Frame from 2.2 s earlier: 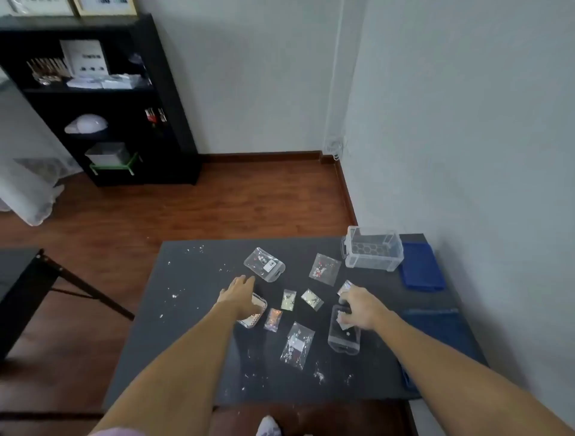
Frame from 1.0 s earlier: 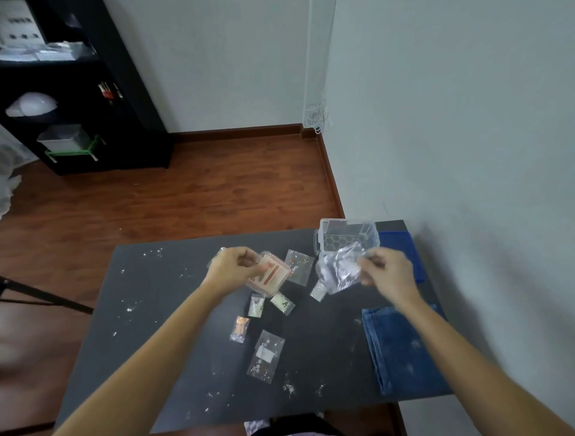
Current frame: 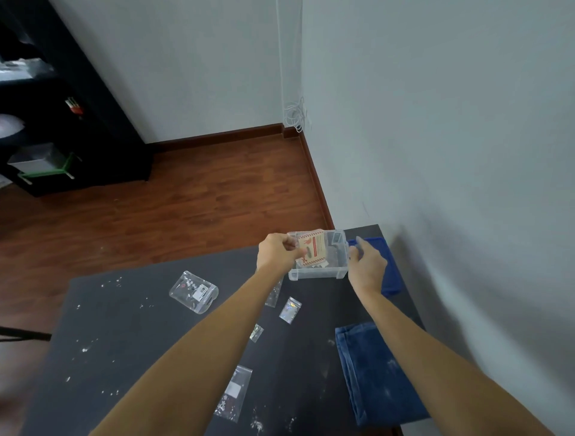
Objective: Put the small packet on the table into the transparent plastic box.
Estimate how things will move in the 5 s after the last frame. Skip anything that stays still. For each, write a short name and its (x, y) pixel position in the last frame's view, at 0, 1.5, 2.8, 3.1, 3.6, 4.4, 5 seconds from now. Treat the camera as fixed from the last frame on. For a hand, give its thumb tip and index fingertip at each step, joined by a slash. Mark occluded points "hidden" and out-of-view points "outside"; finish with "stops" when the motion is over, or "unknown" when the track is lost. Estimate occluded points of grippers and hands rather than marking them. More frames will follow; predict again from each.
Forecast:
small flat case with orange label: (311, 248) (312, 261) stops
tiny pale yellow packet: hidden (227, 328) (283, 260) hidden hidden hidden hidden
tiny white packet: (290, 310) (291, 307) (322, 260) (323, 258) hidden hidden hidden
tiny orange packet: (202, 367) (202, 367) (202, 367) (202, 367) (202, 367) (209, 353) (294, 262)
tiny green glitter packet: (256, 333) (256, 333) (256, 333) (256, 333) (256, 333) (263, 319) (325, 258)
left hand: (307, 251)/(298, 248) (236, 339)/(228, 317) (281, 258)/(279, 262) (304, 257)/(294, 252) (189, 367)/(196, 344) (204, 353)/(202, 348) (301, 258)/(289, 249)
right hand: (354, 246)/(358, 238) (288, 316)/(296, 307) (323, 253)/(326, 254) (320, 251)/(328, 246) (261, 323)/(252, 311) (268, 319)/(264, 324) (326, 252)/(333, 253)

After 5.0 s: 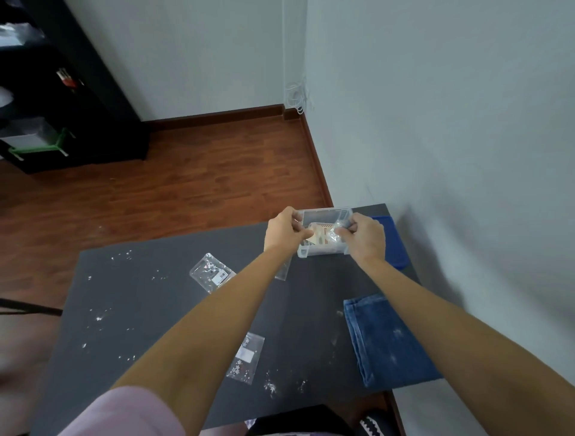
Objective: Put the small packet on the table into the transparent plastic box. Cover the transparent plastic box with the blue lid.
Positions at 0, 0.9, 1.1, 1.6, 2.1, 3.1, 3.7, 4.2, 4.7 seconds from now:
labelled zip bag of beads: (212, 273) (220, 284) (221, 275) (284, 220) (319, 227) hidden hidden hidden hidden
clear packet of red beads: (284, 269) (269, 269) (275, 283) (307, 284) (351, 230) (324, 236) stops
clear sequin packet with white sticker: (245, 358) (245, 358) (245, 358) (245, 358) (245, 358) (245, 353) (294, 222) hidden hidden
blue lid: (393, 243) (393, 243) (393, 243) (393, 243) (393, 243) (393, 243) (393, 243) (382, 239) (359, 211)
left hand: (313, 232)/(301, 224) (215, 296)/(203, 275) (204, 275)/(210, 271) (275, 225)/(273, 227) (315, 230)/(304, 228) (241, 366)/(253, 323) (290, 220)/(289, 223) (310, 237)/(290, 221) (298, 217)/(303, 227)
right hand: (336, 228)/(343, 229) (285, 276)/(269, 262) (282, 288)/(273, 262) (319, 272)/(314, 274) (363, 228)/(364, 227) (328, 226)/(335, 214) (375, 239)/(379, 237) (360, 266)/(384, 245) (360, 248)/(369, 209)

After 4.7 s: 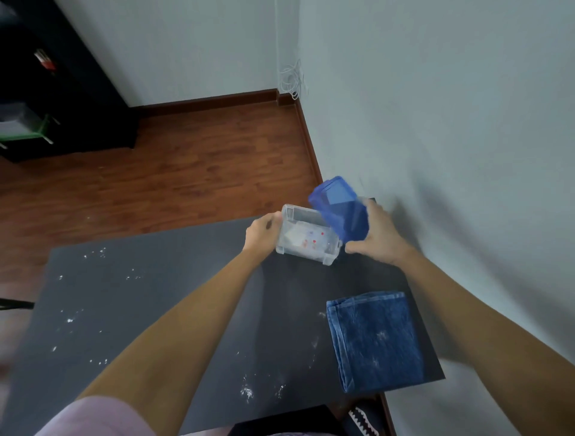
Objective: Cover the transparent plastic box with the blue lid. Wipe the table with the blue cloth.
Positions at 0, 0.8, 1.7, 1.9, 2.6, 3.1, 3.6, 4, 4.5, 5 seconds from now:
transparent plastic box: (309, 235) (305, 236) (330, 224) (349, 218) (364, 206) stops
blue lid: (341, 209) (304, 227) (333, 215) (353, 208) (361, 202) stops
folded blue cloth: (376, 342) (376, 342) (376, 342) (376, 342) (376, 342) (339, 343) (286, 400) (200, 388) (314, 338) (233, 352)
left hand: (280, 213)/(286, 224) (280, 232)/(272, 234) (306, 220)/(301, 224) (328, 213)/(321, 216) (259, 228)/(247, 213) (32, 417)/(4, 411) (55, 421)/(23, 416) (56, 419)/(23, 415) (55, 420)/(23, 414) (38, 431)/(19, 407)
right hand: (343, 248)/(355, 205) (322, 250)/(351, 226) (357, 231)/(368, 213) (379, 225)/(382, 208) (361, 288)/(368, 269) (306, 320)/(333, 298) (267, 396)/(271, 360) (177, 383)/(181, 347) (279, 319)/(305, 293) (214, 340)/(222, 311)

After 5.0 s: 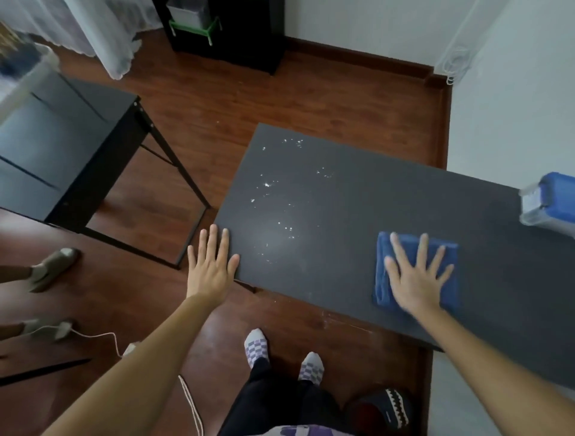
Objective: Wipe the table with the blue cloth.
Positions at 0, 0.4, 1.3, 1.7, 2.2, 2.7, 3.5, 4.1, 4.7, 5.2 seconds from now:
folded blue cloth: (417, 272) (286, 280) (392, 239) (324, 230) (301, 232) (315, 214) (279, 150) (281, 158) (334, 202) (449, 316)
left hand: (234, 255)/(221, 231) (221, 256)/(220, 230) (235, 228)/(217, 209) stops
right hand: (390, 257)/(397, 237) (258, 281)/(251, 257) (364, 217)/(385, 206) (297, 235)/(293, 210) (276, 238)/(268, 217) (293, 212)/(294, 189) (254, 151)/(259, 131) (258, 158)/(262, 138) (308, 191)/(322, 172) (429, 281)/(456, 281)

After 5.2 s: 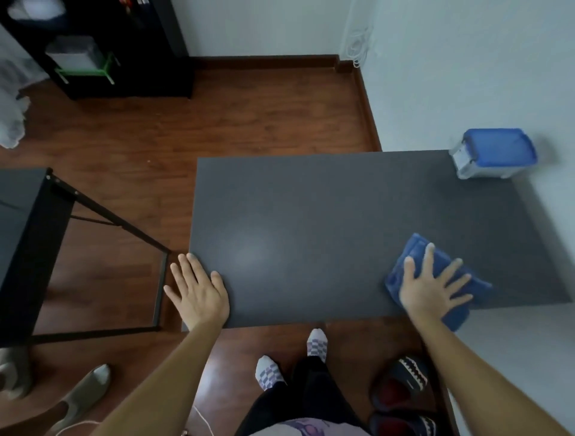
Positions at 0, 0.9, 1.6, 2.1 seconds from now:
folded blue cloth: (437, 282) (408, 171) (374, 227) (498, 254)
left hand: (212, 275)/(188, 258) (312, 245)/(290, 226) stops
right hand: (411, 258)/(432, 249) (383, 161)/(393, 147) (352, 232)/(347, 209) (476, 247)/(471, 231)

